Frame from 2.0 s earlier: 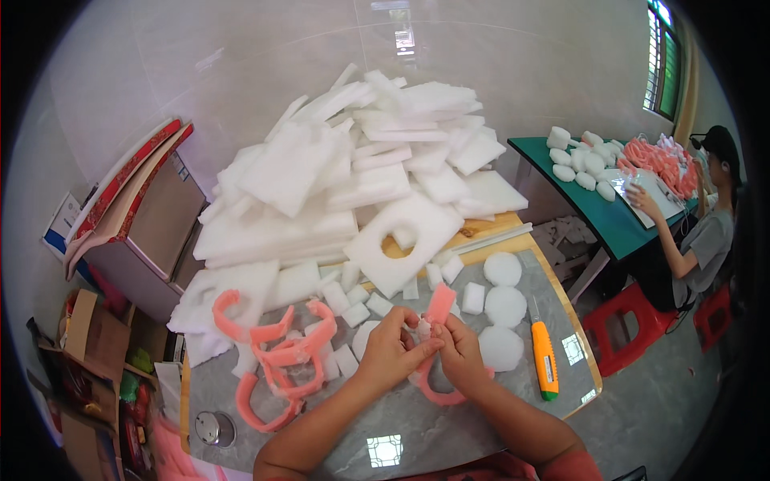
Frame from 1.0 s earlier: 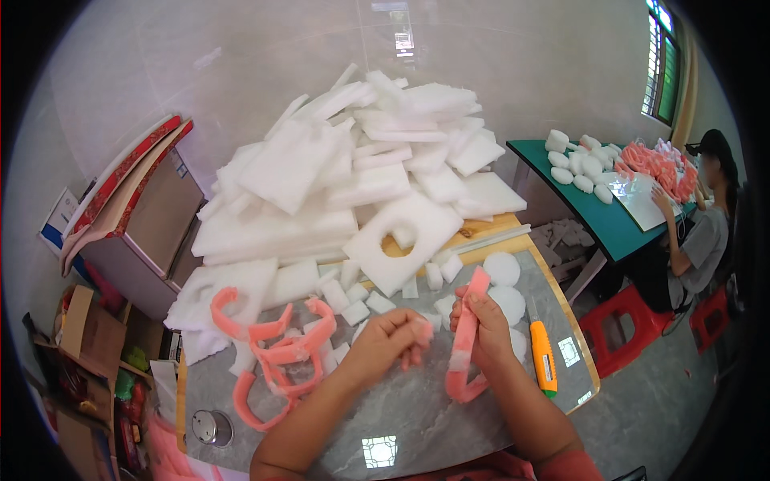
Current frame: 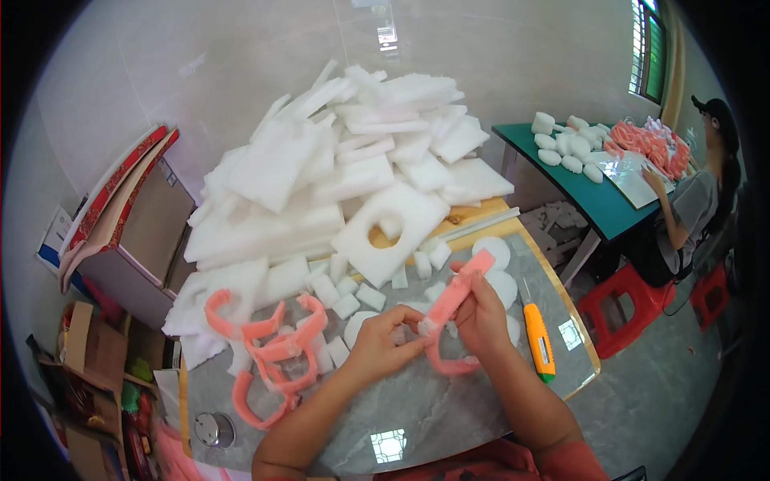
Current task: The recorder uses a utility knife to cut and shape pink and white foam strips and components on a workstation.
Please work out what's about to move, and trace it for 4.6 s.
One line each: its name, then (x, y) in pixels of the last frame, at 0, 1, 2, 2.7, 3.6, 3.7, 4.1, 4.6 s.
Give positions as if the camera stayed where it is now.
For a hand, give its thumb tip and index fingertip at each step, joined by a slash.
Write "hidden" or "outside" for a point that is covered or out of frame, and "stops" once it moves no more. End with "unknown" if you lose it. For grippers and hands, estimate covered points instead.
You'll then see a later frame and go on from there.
pink fuzzy curved headband strip: (433, 327) (421, 325) (420, 353) (447, 354) (462, 356) (458, 361) (456, 369) (457, 368)
orange utility knife: (538, 335) (538, 335) (545, 354) (509, 393) (501, 393) (498, 394) (488, 397) (490, 393)
left hand: (429, 345)/(423, 323) (407, 336)/(411, 323) (399, 356)/(408, 338) (459, 387)/(444, 383) (442, 365)/(451, 342) (440, 365)/(448, 349) (438, 365)/(441, 356) (439, 366)/(444, 357)
right hand: (473, 274)/(454, 267) (475, 283)/(487, 259) (542, 362)/(545, 329) (514, 417)/(512, 382) (501, 419)/(503, 381) (499, 419)/(502, 380) (484, 423)/(488, 382) (491, 418)/(489, 379)

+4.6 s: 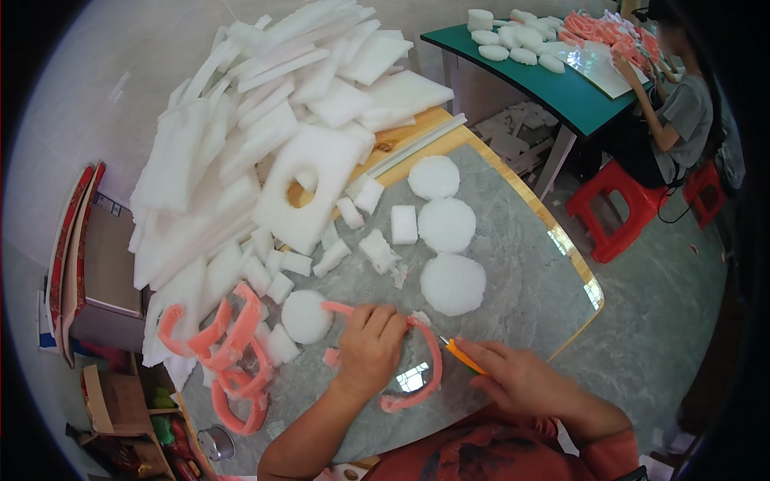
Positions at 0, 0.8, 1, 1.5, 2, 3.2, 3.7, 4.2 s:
orange utility knife: (464, 357) (449, 344) (448, 343) (449, 346) (455, 347) (457, 333) (474, 347) (469, 335)
right hand: (473, 385)/(460, 340) (478, 375)/(451, 330) (478, 375)/(451, 329) (479, 381)/(454, 337) (487, 381)/(460, 339) (474, 366)/(443, 321) (485, 377)/(456, 339) (487, 364)/(457, 324)

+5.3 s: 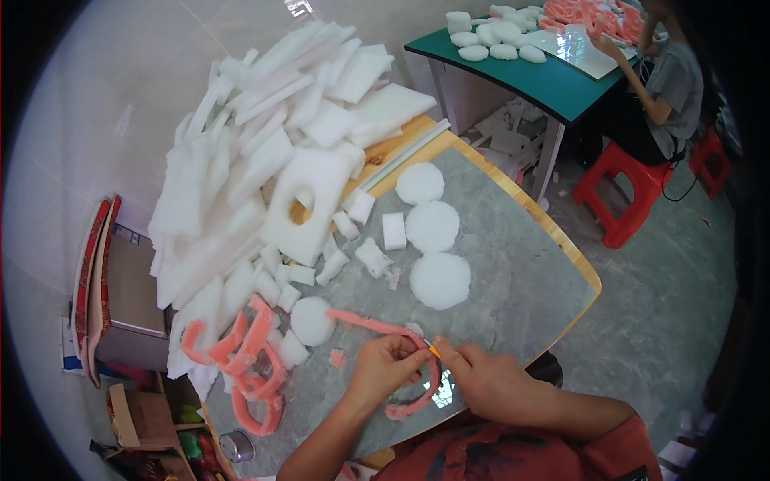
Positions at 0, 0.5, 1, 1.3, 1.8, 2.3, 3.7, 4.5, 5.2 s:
pink fuzzy curved headband strip: (414, 337) (417, 335) (415, 332) (417, 330) (422, 321) (424, 317) (403, 333) (424, 357) (424, 354)
orange utility knife: (437, 354) (442, 353) (450, 357) (448, 363) (452, 358) (463, 357) (543, 319) (467, 390) (474, 389)
left hand: (426, 351)/(420, 354) (421, 352)/(424, 355) (420, 343)/(424, 356) (419, 337)/(423, 354) (424, 328)/(430, 342) (425, 324)/(431, 339) (359, 337)/(375, 319) (433, 375)/(410, 357) (425, 367)/(413, 358)
right hand: (464, 384)/(440, 340) (472, 393)/(450, 340) (469, 398)/(454, 347) (473, 403)/(456, 353) (477, 399)/(461, 349) (468, 389)/(455, 345) (529, 345)/(541, 279) (483, 422)/(464, 374) (486, 417)/(458, 377)

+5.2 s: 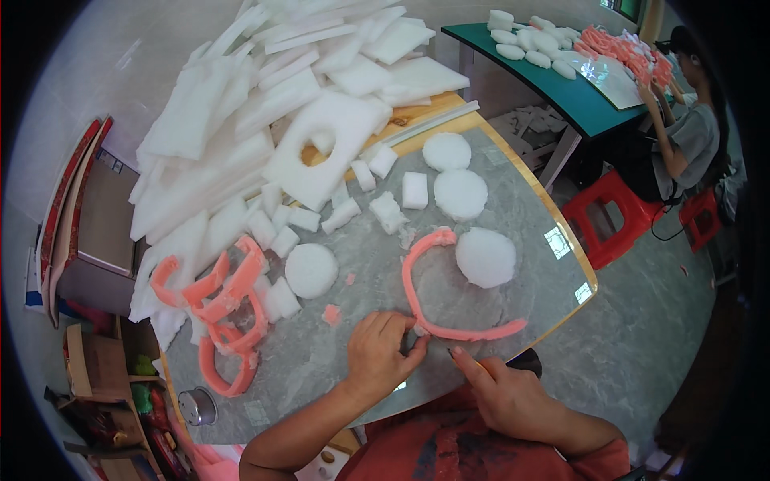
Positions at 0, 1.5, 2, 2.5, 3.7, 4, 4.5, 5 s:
pink fuzzy curved headband strip: (423, 325) (432, 304) (431, 309) (416, 291) (420, 290) stops
orange utility knife: (472, 367) (475, 348) (514, 345) (482, 336) (464, 332) (467, 323) (465, 317) (489, 316)
left hand: (421, 339)/(413, 326) (418, 331)/(408, 294) (411, 313)/(419, 299) (429, 309)/(412, 309) (407, 288)/(405, 280) (408, 288)/(407, 283) (408, 289)/(409, 283) (405, 297)/(416, 282)
right hand: (479, 397)/(459, 352) (486, 380)/(471, 326) (517, 379)/(513, 322) (487, 368)/(487, 311) (463, 366)/(452, 312) (473, 361)/(455, 304) (477, 353)/(452, 302) (494, 347)/(488, 288)

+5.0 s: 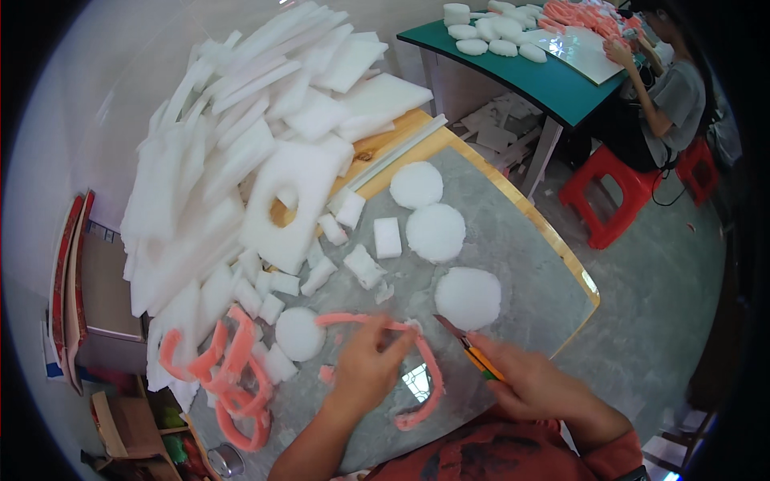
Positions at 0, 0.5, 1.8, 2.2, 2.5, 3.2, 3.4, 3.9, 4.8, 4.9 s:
pink fuzzy curved headband strip: (413, 333) (346, 345) (402, 333) (403, 335) (406, 338) (404, 338) (405, 339) (404, 342) (398, 338) (397, 338)
orange utility knife: (480, 358) (462, 362) (479, 381) (471, 380) (471, 375) (464, 383) (465, 386) (453, 383) (448, 365) (447, 365)
left hand: (396, 345)/(403, 330) (357, 341)/(349, 324) (360, 325)/(388, 326) (391, 377)/(384, 357) (400, 352)/(402, 342) (402, 349)/(404, 343) (403, 356)/(406, 347) (403, 361)/(410, 352) stops
right hand: (490, 385)/(475, 332) (472, 390)/(456, 338) (481, 409)/(459, 367) (481, 408)/(454, 375) (484, 408)/(458, 374) (468, 415)/(451, 368) (467, 418)/(448, 369) (461, 418)/(443, 369) (442, 408)/(433, 351) (443, 407)/(435, 351)

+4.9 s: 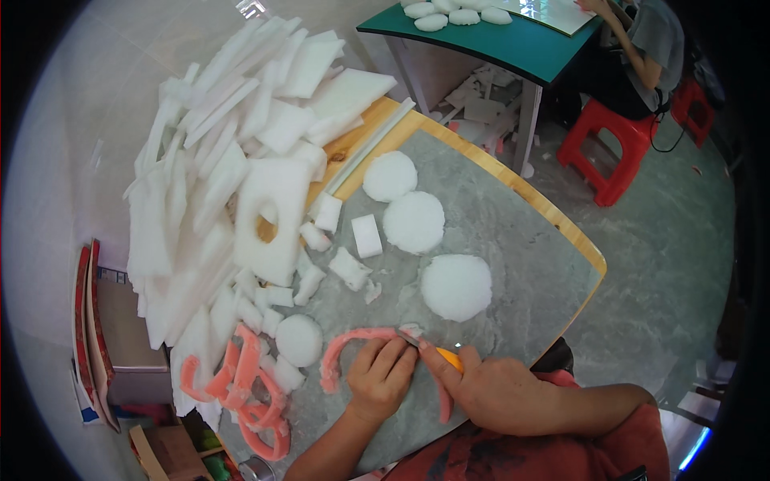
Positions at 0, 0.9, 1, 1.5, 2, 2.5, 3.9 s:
pink fuzzy curved headband strip: (396, 334) (394, 334) (394, 335) (398, 331) (402, 329) (407, 324) (412, 320)
orange utility knife: (448, 357) (441, 350) (446, 353) (445, 348) (451, 347) (465, 348) (482, 353)
left hand: (409, 356)/(411, 347) (408, 354)/(411, 346) (408, 354)/(412, 346) (410, 351)/(413, 344) (411, 347)/(414, 341) (416, 343)/(418, 335) (417, 339)/(420, 330)
right hand: (449, 400)/(432, 344) (449, 389)/(424, 342) (456, 389)/(428, 342) (452, 385)/(427, 338) (459, 379)/(433, 333) (469, 381)/(440, 331) (481, 382)/(458, 334)

